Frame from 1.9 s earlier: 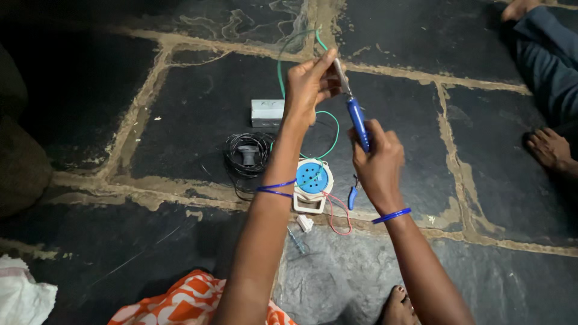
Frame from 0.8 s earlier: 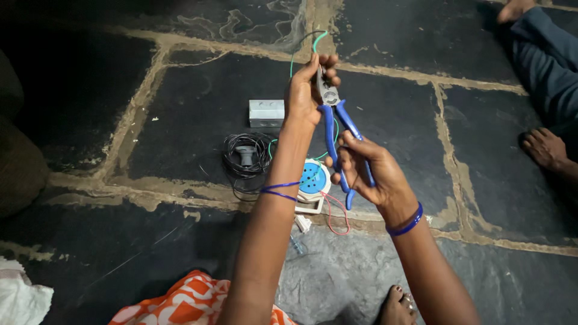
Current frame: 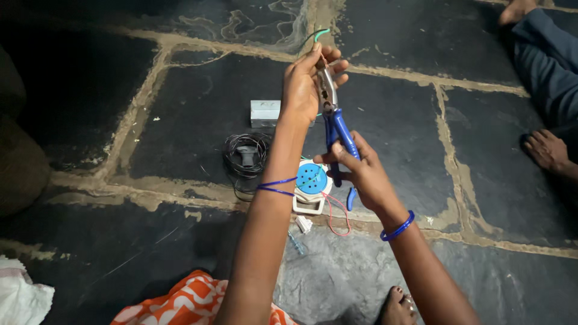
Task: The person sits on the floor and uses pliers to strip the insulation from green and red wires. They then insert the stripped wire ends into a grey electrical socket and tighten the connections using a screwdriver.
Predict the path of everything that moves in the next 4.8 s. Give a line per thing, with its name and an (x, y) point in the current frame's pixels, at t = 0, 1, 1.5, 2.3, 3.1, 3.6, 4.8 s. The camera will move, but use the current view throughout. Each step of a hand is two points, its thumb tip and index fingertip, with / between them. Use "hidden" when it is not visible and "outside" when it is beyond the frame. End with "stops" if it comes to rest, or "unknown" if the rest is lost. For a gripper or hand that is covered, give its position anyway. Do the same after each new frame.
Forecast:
blue-handled combination pliers: (334, 117) (339, 111) (338, 112) (325, 137) (350, 153) (343, 156) (343, 156)
green wire: (318, 34) (303, 43) (303, 39) (329, 111) (298, 113) (287, 106) (295, 80)
grey round electrical socket: (247, 155) (247, 155) (247, 155) (247, 155) (247, 155) (247, 155) (303, 122)
left hand: (314, 45)/(328, 50) (322, 52)/(326, 61) (320, 50)/(326, 60) (252, 44)/(263, 57) (270, 106)/(269, 109) (255, 110)/(258, 112) (303, 104)/(313, 103)
right hand: (335, 144)/(335, 149) (343, 136)/(339, 138) (343, 136)/(341, 141) (329, 156)/(330, 158) (342, 159)/(353, 158) (288, 139)/(282, 128) (312, 138)/(313, 134)

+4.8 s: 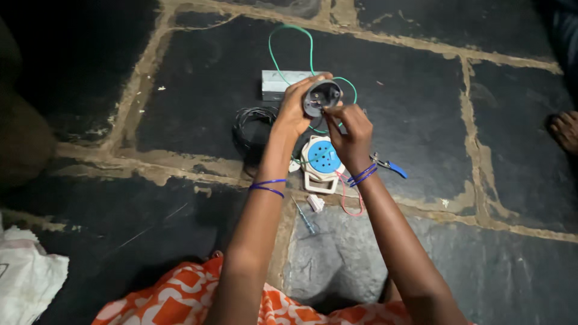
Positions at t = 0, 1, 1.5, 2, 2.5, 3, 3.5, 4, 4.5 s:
clear blue tester screwdriver: (303, 217) (354, 145) (376, 115) (367, 99) (365, 101) (363, 101) (361, 102) (355, 101) (357, 97)
left hand: (318, 77)/(328, 76) (313, 77)/(325, 74) (315, 75)/(320, 70) (318, 84)/(328, 74) (320, 85)/(329, 75) stops
right hand: (327, 116)/(328, 111) (293, 215)/(298, 206) (366, 118)/(366, 117) (371, 94)/(374, 93) (370, 99)/(373, 97) (367, 101)/(372, 99) (361, 100)/(365, 94) (364, 95)/(363, 95) (364, 95)/(361, 86)

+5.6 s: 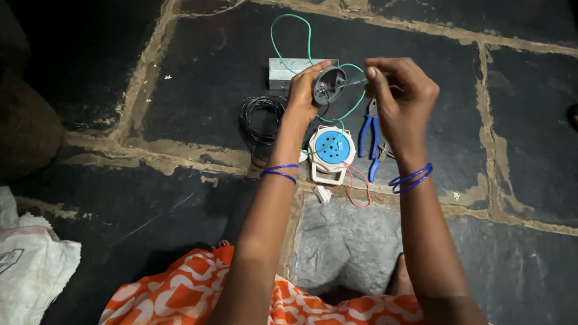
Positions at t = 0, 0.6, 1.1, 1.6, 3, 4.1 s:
green wire: (309, 43) (312, 44) (319, 42) (321, 40) (325, 36) (334, 36)
grey round electrical socket: (329, 85) (331, 87) (338, 89) (342, 86) (345, 88) (353, 90)
clear blue tester screwdriver: (358, 80) (381, 80) hidden hidden hidden hidden
left hand: (321, 76)/(329, 62) (323, 76)/(332, 63) (328, 79)/(338, 67) (333, 77)/(342, 63) (339, 78)/(348, 65) (348, 78)/(356, 65)
right hand: (372, 68)/(370, 62) (400, 79)/(384, 70) (337, 95)/(350, 96) (338, 96)/(347, 92) (346, 97)/(353, 93) (359, 96)/(360, 87)

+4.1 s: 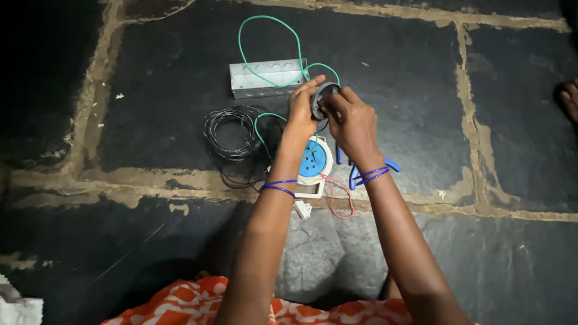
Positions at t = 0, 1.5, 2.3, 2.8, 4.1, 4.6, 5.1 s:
green wire: (299, 50) (297, 51) (295, 50) (289, 50) (347, 60) (349, 68) (345, 69)
grey round electrical socket: (323, 99) (323, 107) (322, 100) (314, 98) (329, 117) (327, 117) (323, 117)
thin black wire: hidden (323, 131) (323, 131) (349, 120) (329, 169) stops
left hand: (317, 89)/(324, 75) (313, 92)/(319, 78) (315, 86)/(320, 72) (308, 83)/(314, 72) (336, 92)/(338, 94) (335, 89)/(337, 95) (329, 94)/(330, 93)
right hand: (326, 111)/(326, 103) (341, 102)/(346, 107) (330, 113)/(337, 104) (363, 101)/(365, 92) (347, 98)/(343, 101) (348, 94)/(346, 96) (336, 96)/(339, 94)

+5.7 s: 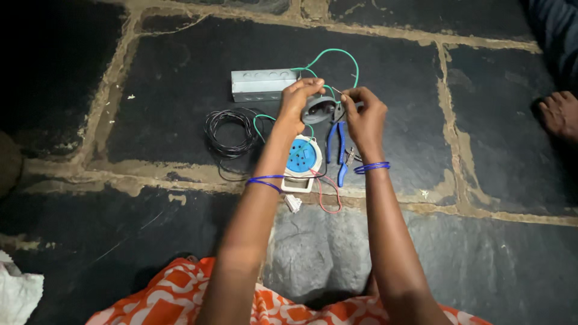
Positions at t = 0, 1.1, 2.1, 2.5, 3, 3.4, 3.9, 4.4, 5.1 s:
green wire: (334, 50) (335, 50) (338, 52) (338, 46) (340, 37) stops
grey round electrical socket: (320, 109) (323, 113) (321, 93) (329, 85) (333, 86) (334, 87) stops
thin black wire: (326, 166) (328, 166) (314, 178) (320, 134) (324, 134) stops
left hand: (321, 85)/(322, 84) (329, 84)/(329, 91) (310, 76)/(320, 71) (312, 73)/(321, 63) (313, 78)/(317, 61) (315, 76)/(320, 60) (315, 77)/(322, 60) (316, 76)/(321, 61) (315, 71)/(323, 59)
right hand: (344, 95)/(346, 95) (345, 94)/(347, 95) (336, 99)/(340, 98) (334, 98)/(339, 100) (335, 98)/(340, 101) (335, 97)/(341, 101) (335, 96)/(344, 104) (332, 97)/(340, 104) (332, 100)/(338, 106)

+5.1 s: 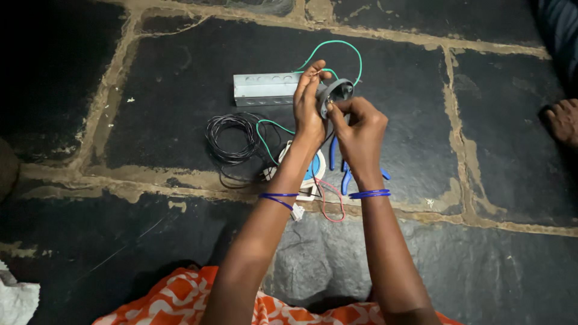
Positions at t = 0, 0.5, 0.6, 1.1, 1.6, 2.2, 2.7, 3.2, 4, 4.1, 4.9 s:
green wire: (340, 42) (338, 42) (337, 44) (342, 61) (340, 53) (340, 52) (341, 56) (323, 105) stops
grey round electrical socket: (334, 96) (330, 94) (331, 91) (331, 84) (337, 89) (340, 89) (340, 90) (291, 105) (285, 85) (279, 83) (313, 115)
thin black wire: (325, 141) (332, 136) (334, 127) (342, 150) (327, 150) (325, 154) (320, 151) (345, 179) (323, 214) (323, 214) hidden
short red wire: (331, 202) (331, 202) (331, 202) (331, 202) (331, 202) (331, 202) (331, 202) (331, 202) (331, 202) (330, 199) (325, 140)
left hand: (315, 77)/(323, 64) (310, 75)/(317, 63) (311, 74)/(320, 64) (306, 69)/(317, 81) (304, 66)/(320, 83) (305, 67)/(325, 85) (305, 71)/(324, 84) (271, 99)/(280, 101) (265, 81)/(272, 84) (261, 80)/(269, 83) (313, 93)/(319, 93)
right hand: (332, 105)/(338, 111) (338, 104)/(341, 102) (341, 101)/(346, 99) (344, 91)/(348, 87) (336, 105)/(341, 102) (337, 102)/(343, 103) (338, 106)/(341, 102) (335, 119)/(340, 118) (320, 172)/(324, 165) (316, 176)/(322, 172) (340, 101)/(338, 105)

